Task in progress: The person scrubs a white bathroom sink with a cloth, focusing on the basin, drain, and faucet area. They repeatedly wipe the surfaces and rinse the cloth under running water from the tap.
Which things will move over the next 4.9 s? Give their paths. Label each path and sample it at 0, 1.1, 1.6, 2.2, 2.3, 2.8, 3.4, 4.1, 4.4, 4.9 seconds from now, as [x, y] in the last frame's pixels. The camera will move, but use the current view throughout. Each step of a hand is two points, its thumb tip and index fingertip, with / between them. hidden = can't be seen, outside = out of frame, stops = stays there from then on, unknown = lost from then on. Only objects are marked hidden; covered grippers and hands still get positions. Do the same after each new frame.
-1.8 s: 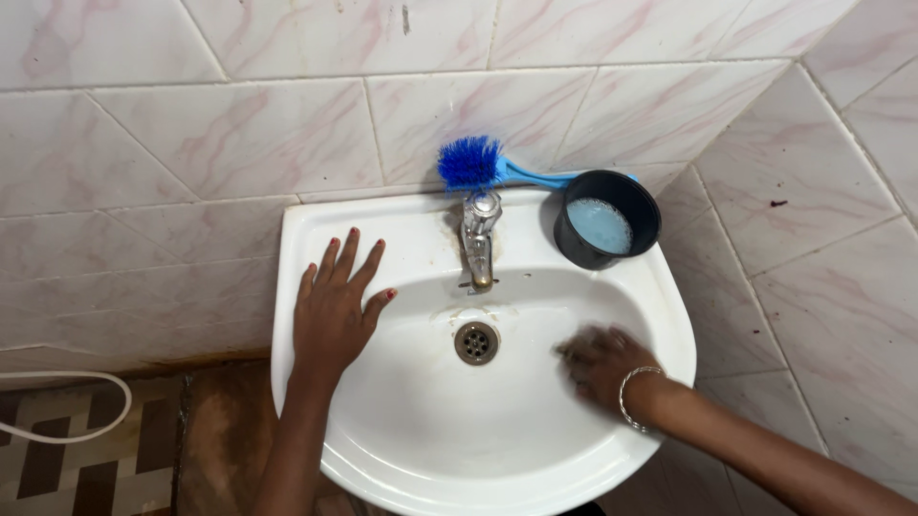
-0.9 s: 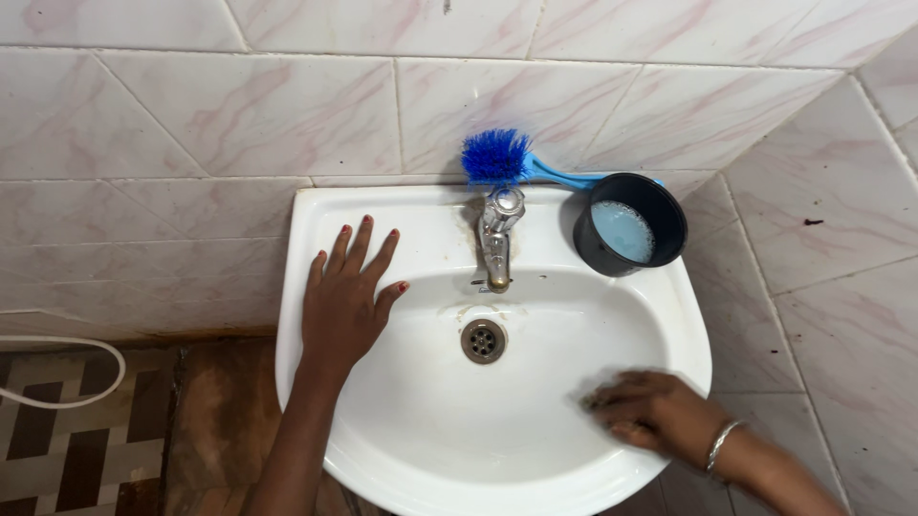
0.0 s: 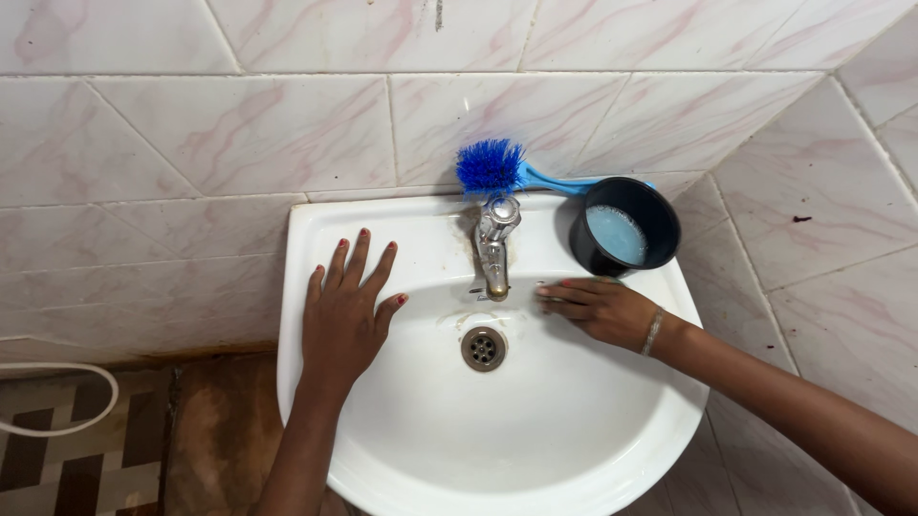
green and tan patterned cloth: [555, 298] [578, 311] [593, 443] [549, 443] [490, 444] [597, 384] [428, 403] [418, 420] [418, 354] [375, 418]
right hand: [583, 320]/[546, 305] [592, 334]/[573, 317] [590, 461]/[574, 438] [538, 458]/[536, 449] [474, 465]/[475, 456] [591, 413]/[590, 399] [438, 444]/[424, 399] [429, 462]/[406, 420] [407, 396]/[402, 343] [382, 450]/[356, 403]

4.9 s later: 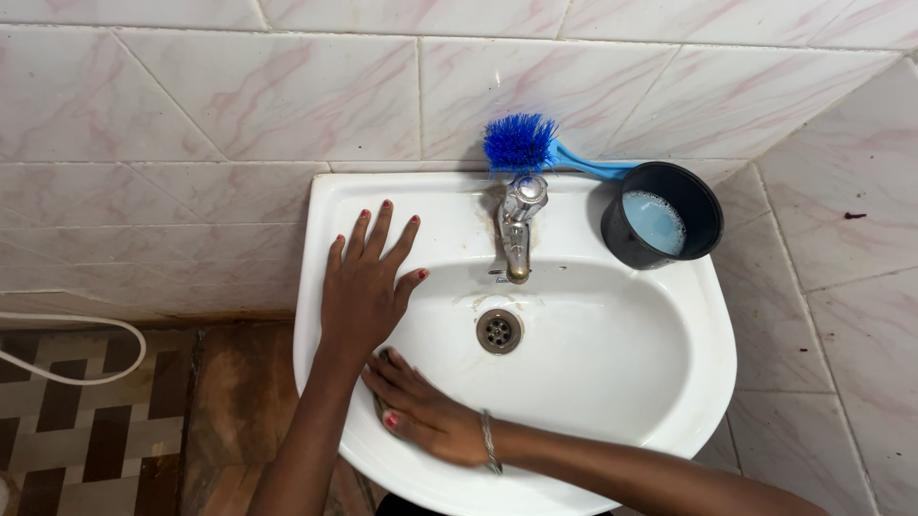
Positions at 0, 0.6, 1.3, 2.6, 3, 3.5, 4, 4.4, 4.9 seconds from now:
green and tan patterned cloth: [386, 387] [419, 394] [416, 376] [429, 377] [429, 367] [529, 321] [458, 399] [603, 330] [490, 383]
right hand: [391, 418]/[369, 371] [429, 427]/[409, 387] [418, 420]/[410, 372] [432, 416]/[432, 375] [423, 407]/[423, 358] [533, 362]/[520, 317] [470, 441]/[457, 394] [604, 364]/[583, 337] [492, 422]/[499, 417]

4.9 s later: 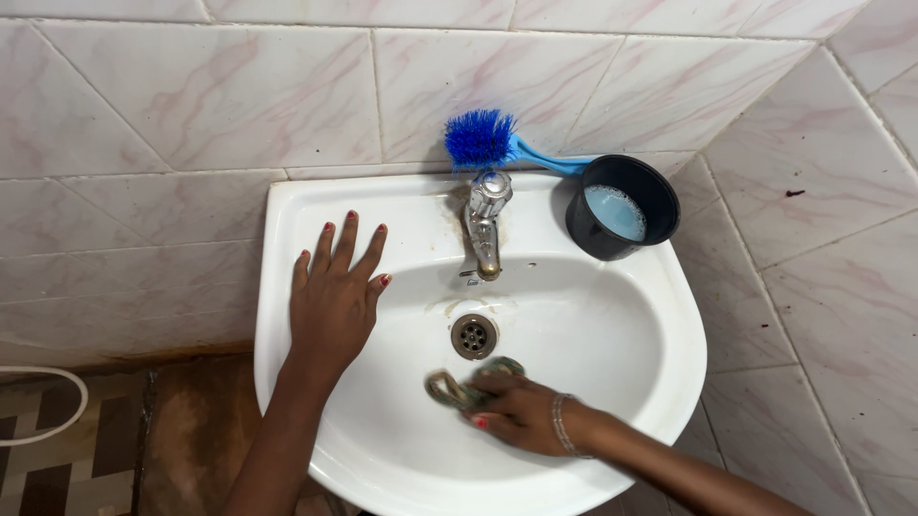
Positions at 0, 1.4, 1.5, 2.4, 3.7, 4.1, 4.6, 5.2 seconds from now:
green and tan patterned cloth: [475, 387] [437, 404] [470, 410] [507, 379] [427, 390] [436, 380] [521, 333] [420, 340]
right hand: [481, 426]/[487, 421] [434, 442]/[408, 415] [473, 440]/[447, 422] [506, 420]/[495, 412] [416, 425]/[412, 389] [428, 413]/[417, 370] [510, 372]/[505, 327] [413, 378]/[398, 328]

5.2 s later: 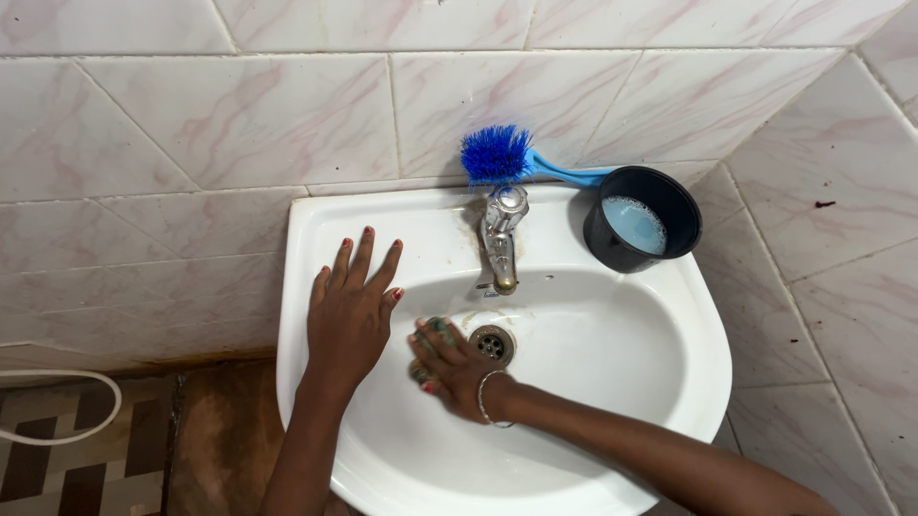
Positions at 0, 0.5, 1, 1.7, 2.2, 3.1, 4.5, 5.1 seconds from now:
green and tan patterned cloth: [432, 351] [441, 411] [474, 327] [430, 314] [408, 255] [448, 233] [456, 221] [349, 253]
left hand: [396, 290]/[399, 246] [399, 289]/[399, 245] [456, 313]/[439, 267] [436, 290]/[446, 279] [450, 281]/[425, 231] [474, 252]/[472, 231] [464, 249]/[473, 218] [371, 279]/[373, 245]
right hand: [425, 390]/[411, 339] [449, 426]/[438, 406] [505, 312]/[472, 291] [519, 291]/[514, 254] [530, 265]/[533, 224] [525, 268]/[531, 225] unknown

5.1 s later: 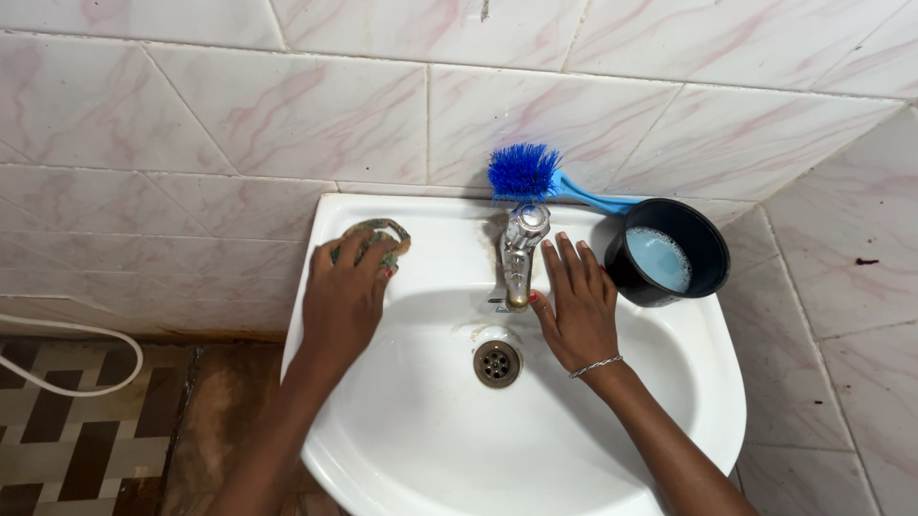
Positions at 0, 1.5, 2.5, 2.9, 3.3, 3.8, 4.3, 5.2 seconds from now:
green and tan patterned cloth: [369, 247] [469, 234] [438, 231] [383, 232] [474, 231] [390, 229] [417, 236] [375, 236]
left hand: [386, 274]/[392, 241] [473, 256]/[482, 239] [443, 243]/[450, 229] [390, 251]/[393, 231] [476, 255]/[491, 239] [398, 244]/[403, 228] [416, 253]/[424, 237] [375, 256]/[381, 238]

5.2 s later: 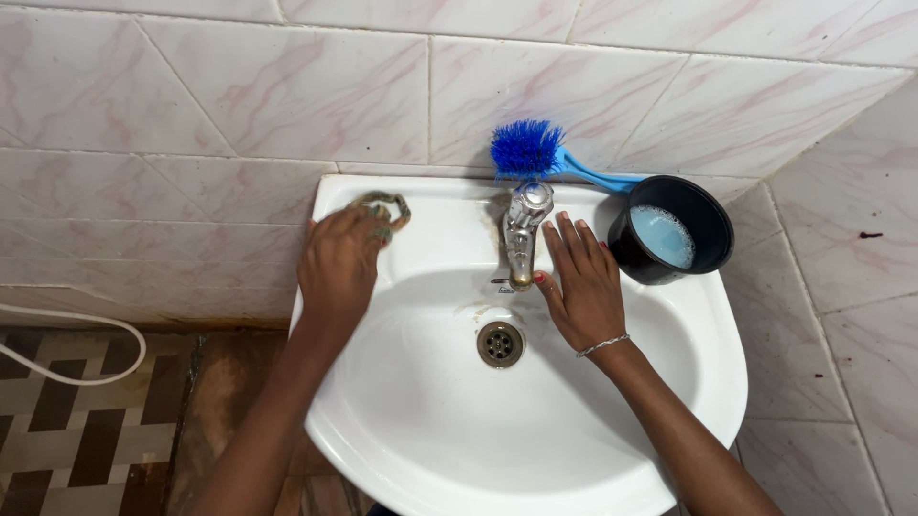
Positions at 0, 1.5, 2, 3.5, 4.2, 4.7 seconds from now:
green and tan patterned cloth: [376, 218] [386, 246] [389, 261] [381, 211] [379, 211] [373, 244]
left hand: [376, 238]/[382, 220] [384, 264]/[386, 247] [393, 291]/[404, 270] [381, 224]/[383, 207] [384, 224]/[384, 206] [378, 249]/[375, 231]

